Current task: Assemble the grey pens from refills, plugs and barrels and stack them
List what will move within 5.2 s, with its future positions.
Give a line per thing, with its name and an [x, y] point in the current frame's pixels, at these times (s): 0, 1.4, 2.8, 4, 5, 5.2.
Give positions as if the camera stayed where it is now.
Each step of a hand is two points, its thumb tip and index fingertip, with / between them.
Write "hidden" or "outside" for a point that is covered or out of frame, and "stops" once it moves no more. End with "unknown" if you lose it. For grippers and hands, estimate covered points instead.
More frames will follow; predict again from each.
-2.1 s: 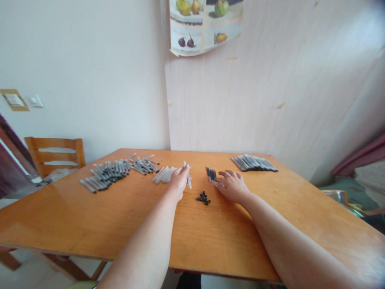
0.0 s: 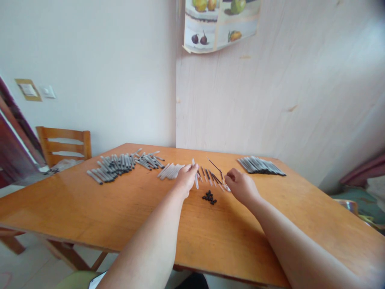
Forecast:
translucent grey pen barrel: [195, 173] [199, 173] [207, 180] [204, 178] [211, 186] [211, 187]
thin black ink refill: [217, 168] [226, 166] [216, 175] hidden hidden hidden
small black pen plug: hidden hidden hidden [214, 197] [223, 181] [223, 182]
left hand: [199, 165]/[199, 170] [206, 175]/[207, 175] [214, 179]/[215, 182] [210, 176]/[209, 177] [217, 186]/[215, 188] [218, 187]/[216, 189]
right hand: [227, 178]/[228, 181] [243, 161]/[243, 167] [226, 172]/[224, 175] [221, 202]/[216, 200] [227, 185]/[227, 185] [227, 186]/[227, 185]

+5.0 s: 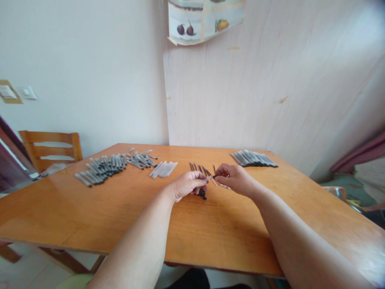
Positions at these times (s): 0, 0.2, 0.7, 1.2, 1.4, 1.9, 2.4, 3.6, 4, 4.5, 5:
right hand: [218, 180]/[218, 180] [218, 180]/[218, 180] [217, 179]/[217, 178] [215, 179]/[217, 178] [215, 179]/[216, 178] [215, 179]/[215, 178] [214, 179]/[217, 181] [215, 169]/[218, 181] [212, 173]/[217, 182] [212, 173]/[218, 181] [214, 171]/[219, 179]

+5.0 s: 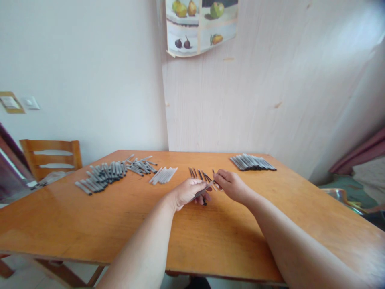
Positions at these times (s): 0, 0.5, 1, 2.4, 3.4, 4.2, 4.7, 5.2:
translucent grey pen barrel: [202, 191] [202, 189] [203, 185] [188, 175] [188, 176] [186, 172] [187, 171] [189, 172]
small black pen plug: [214, 181] [214, 182] [215, 180] [187, 159] [187, 160] [176, 159] [175, 160] [178, 162]
small clear pen cap: hidden hidden hidden hidden [222, 186] [210, 185] [204, 185] [204, 184]
left hand: [209, 183]/[211, 191] [211, 189]/[209, 192] [211, 186]/[210, 188] [192, 170]/[190, 171] [191, 170]/[189, 172] [187, 167]/[184, 169] [189, 167]/[186, 170] [191, 168]/[188, 170]
right hand: [214, 176]/[219, 185] [215, 176]/[220, 184] [216, 174]/[220, 183] [218, 190]/[217, 190] [228, 191]/[226, 191] [212, 189]/[212, 189] [204, 187]/[204, 186] [205, 186]/[206, 188]

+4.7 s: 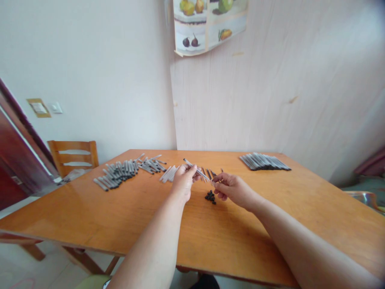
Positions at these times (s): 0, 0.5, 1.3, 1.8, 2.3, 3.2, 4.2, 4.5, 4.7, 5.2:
translucent grey pen barrel: [196, 169] [198, 170] [200, 171] [200, 171] [204, 165] [214, 172] [262, 157] stops
small black pen plug: [184, 159] [186, 161] [187, 162] [187, 162] [205, 159] hidden hidden hidden hidden hidden
left hand: [198, 166]/[194, 168] [200, 167]/[196, 169] [203, 167]/[199, 170] [203, 167]/[199, 170] [207, 171]/[206, 168] [209, 177]/[208, 168] [200, 174]/[200, 170] stops
right hand: [214, 185]/[213, 185] [214, 185]/[215, 186] [217, 181]/[216, 184] [217, 181]/[215, 184] [220, 173]/[218, 175] [226, 176]/[228, 179] [265, 160]/[265, 164] [264, 162]/[263, 165] [263, 163]/[263, 165] [268, 163]/[266, 166]

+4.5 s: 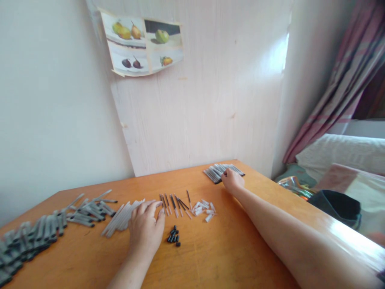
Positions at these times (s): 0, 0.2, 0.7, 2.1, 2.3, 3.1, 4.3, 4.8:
right hand: [224, 175]/[224, 177] [224, 176]/[225, 178] [227, 175]/[227, 177] [216, 176]/[216, 180] [211, 179]/[212, 183] [205, 182]/[203, 184] [194, 207]/[195, 207] [189, 206]/[192, 204]

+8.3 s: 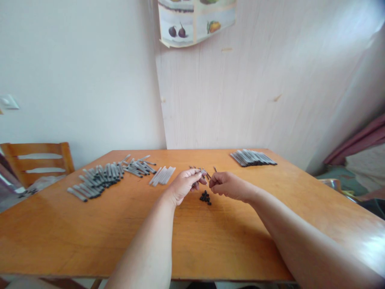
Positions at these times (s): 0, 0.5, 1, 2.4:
translucent grey pen barrel: [197, 174] [197, 174] [200, 177] [203, 181]
small black pen plug: hidden [209, 204] [214, 181] [211, 178]
left hand: [202, 174]/[206, 175] [202, 174]/[205, 176] [206, 177]/[207, 180] [210, 181]/[211, 184]
right hand: [215, 191]/[211, 189] [214, 208]/[213, 207] [217, 185]/[216, 183] [215, 179]/[213, 178]

